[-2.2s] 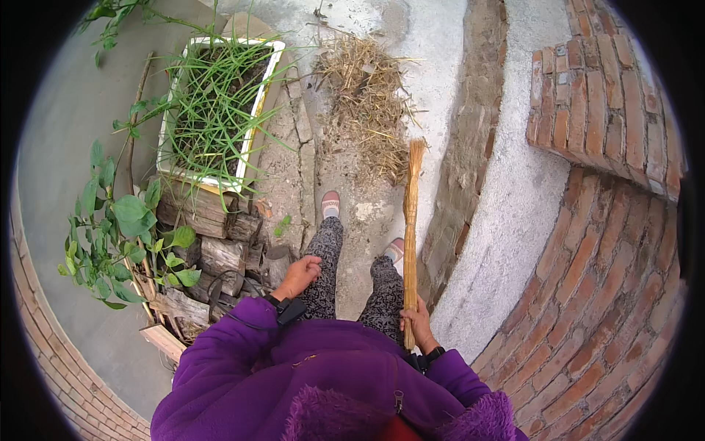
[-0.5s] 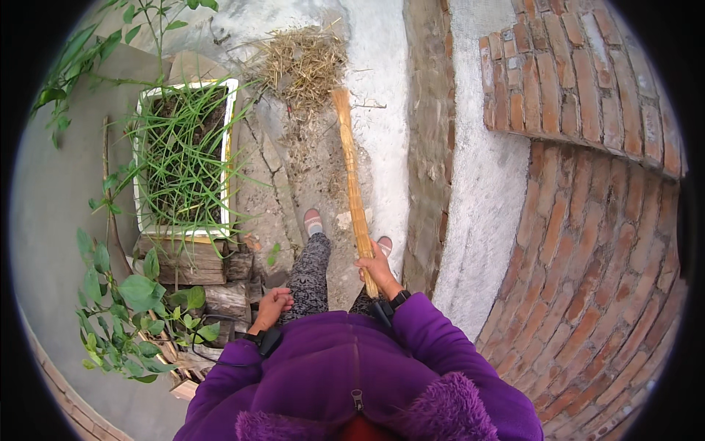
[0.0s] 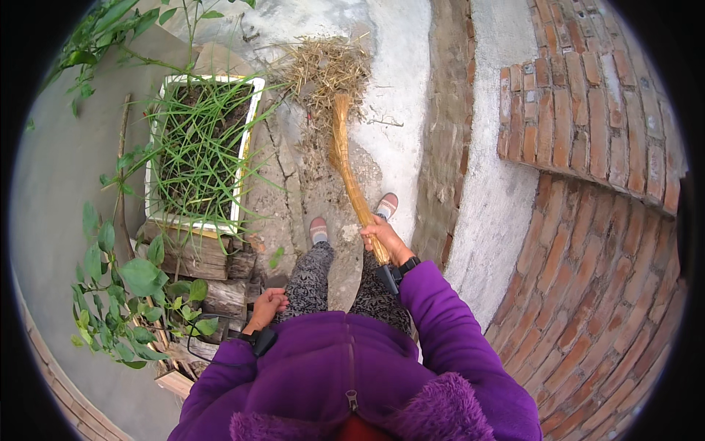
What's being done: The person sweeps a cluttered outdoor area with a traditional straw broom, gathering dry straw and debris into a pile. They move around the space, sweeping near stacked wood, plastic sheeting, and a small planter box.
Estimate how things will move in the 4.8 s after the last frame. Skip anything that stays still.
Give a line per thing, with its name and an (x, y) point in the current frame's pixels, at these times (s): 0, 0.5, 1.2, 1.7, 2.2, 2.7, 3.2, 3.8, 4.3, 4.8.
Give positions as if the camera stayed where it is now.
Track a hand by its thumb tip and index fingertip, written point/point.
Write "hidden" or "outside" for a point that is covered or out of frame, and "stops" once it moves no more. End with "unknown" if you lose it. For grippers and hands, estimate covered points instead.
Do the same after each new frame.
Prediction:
straw broom: (349, 180) (352, 230) (366, 206) (370, 111) (377, 120) (393, 120) (341, 98) (297, 25) (384, 68) (334, 17)
pile of dry straw and debris: (328, 73) (328, 74) (328, 74) (339, 62) (343, 57) (348, 44) (333, 34) outside stops
left hand: (279, 296)/(283, 291) (304, 287)/(306, 281) (340, 266)/(341, 262) (351, 259)/(352, 256) (352, 239)/(352, 236) (411, 160)/(409, 169) (351, 122)/(348, 128) (311, 46)/(314, 53) (318, 108)/(323, 117) (307, 101)/(313, 106)
right hand: (362, 230)/(362, 218) (395, 267)/(388, 256) (404, 236)/(397, 231) (403, 155)/(394, 139) (402, 159)/(396, 152) (447, 181)/(438, 160) (350, 126)/(350, 125) (319, 67)/(324, 58) (376, 95)/(382, 96) (352, 50)/(363, 46)

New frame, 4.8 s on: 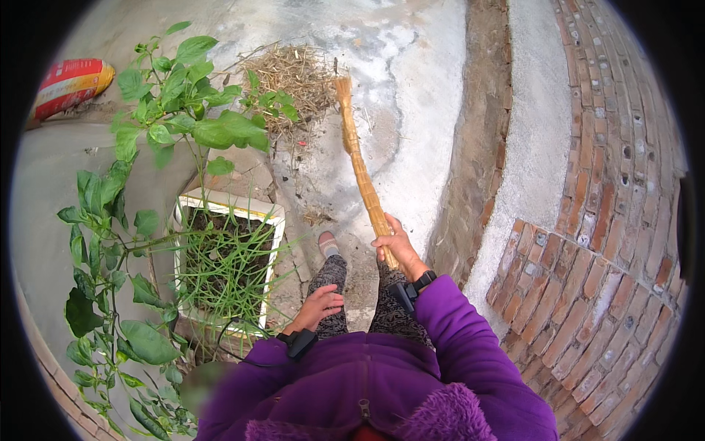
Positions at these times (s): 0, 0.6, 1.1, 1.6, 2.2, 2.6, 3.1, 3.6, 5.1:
straw broom: (361, 174) (369, 148) (373, 247) (346, 211) (348, 228) (355, 190) (378, 214) (371, 243) (266, 43)
pile of dry straw and debris: (289, 86) (296, 75) (294, 91) (294, 91) (294, 91) (294, 91) (294, 91) (294, 91) (247, 51)
left hand: (331, 294)/(335, 287) (367, 273)/(367, 266) (397, 248)/(404, 255) (378, 211)/(386, 213) (383, 224)/(389, 226) (396, 189)/(398, 193) (423, 189)/(424, 191) (401, 222)/(400, 219) (303, 46)/(303, 48)
right hand: (375, 243)/(387, 215) (403, 202)/(401, 176) (434, 277)/(415, 259) (392, 230)/(385, 222) (403, 239)/(390, 231) (418, 202)/(402, 192) (451, 191)/(431, 186) (412, 224)/(397, 223) (329, 39)/(308, 35)

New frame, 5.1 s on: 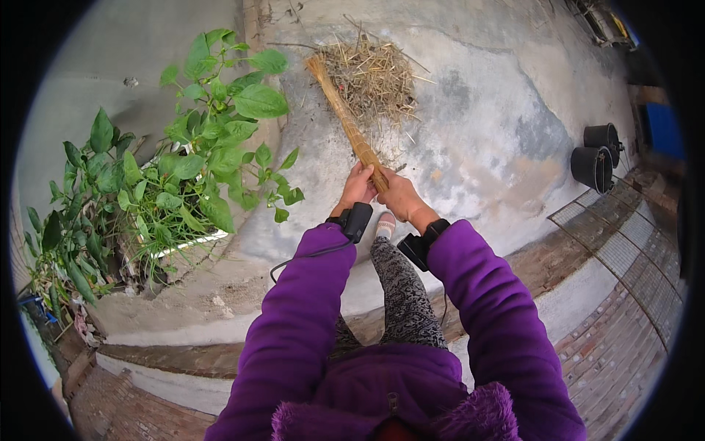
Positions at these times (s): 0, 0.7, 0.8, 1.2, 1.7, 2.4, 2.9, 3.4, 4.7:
straw broom: (350, 128) (362, 167) (369, 164) (384, 210) (348, 175) (384, 175) (382, 177) (344, 71) (389, 34)
pile of dry straw and debris: (367, 79) (373, 69) (373, 69) (373, 69) (373, 69) (373, 69) (373, 69) (359, 44) outside
left hand: (368, 166)/(371, 161) (353, 286)/(356, 280) (356, 288)/(358, 283) (345, 288)/(347, 282) (336, 284)/(338, 275) (92, 104)/(97, 76) unknown
right hand: (379, 197)/(379, 168) (399, 235)/(395, 211) (411, 241)/(408, 215) (435, 254)/(428, 245) (401, 242)/(393, 217) (415, 273)/(420, 245) (376, 195)/(376, 199) (337, 104)/(338, 105) (394, 63)/(398, 62)

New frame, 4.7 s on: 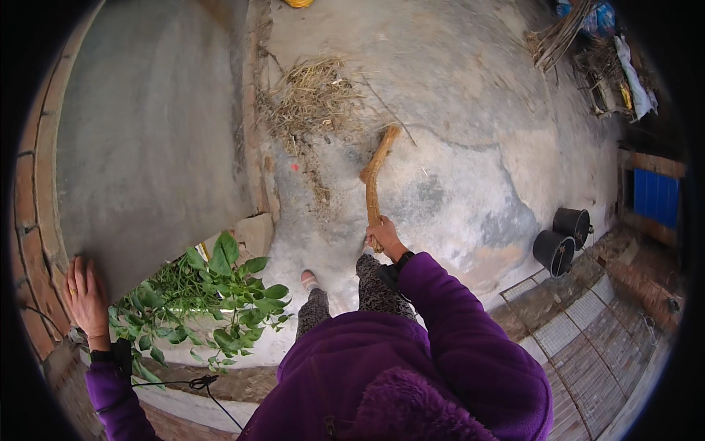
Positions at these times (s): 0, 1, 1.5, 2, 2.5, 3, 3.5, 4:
straw broom: (371, 190) (332, 216) (338, 218) (346, 203) (348, 180) (349, 201) (364, 228) (347, 266)
pile of dry straw and debris: (310, 101) (310, 101) (310, 101) (310, 101) (300, 109) (290, 115) stops
right hand: (369, 231)/(373, 219) (376, 252)/(367, 230) (392, 260)/(382, 236) (407, 249)/(393, 224) (407, 231)/(395, 204) (412, 261)/(402, 233) (429, 274)/(415, 249) (409, 289)/(389, 272)

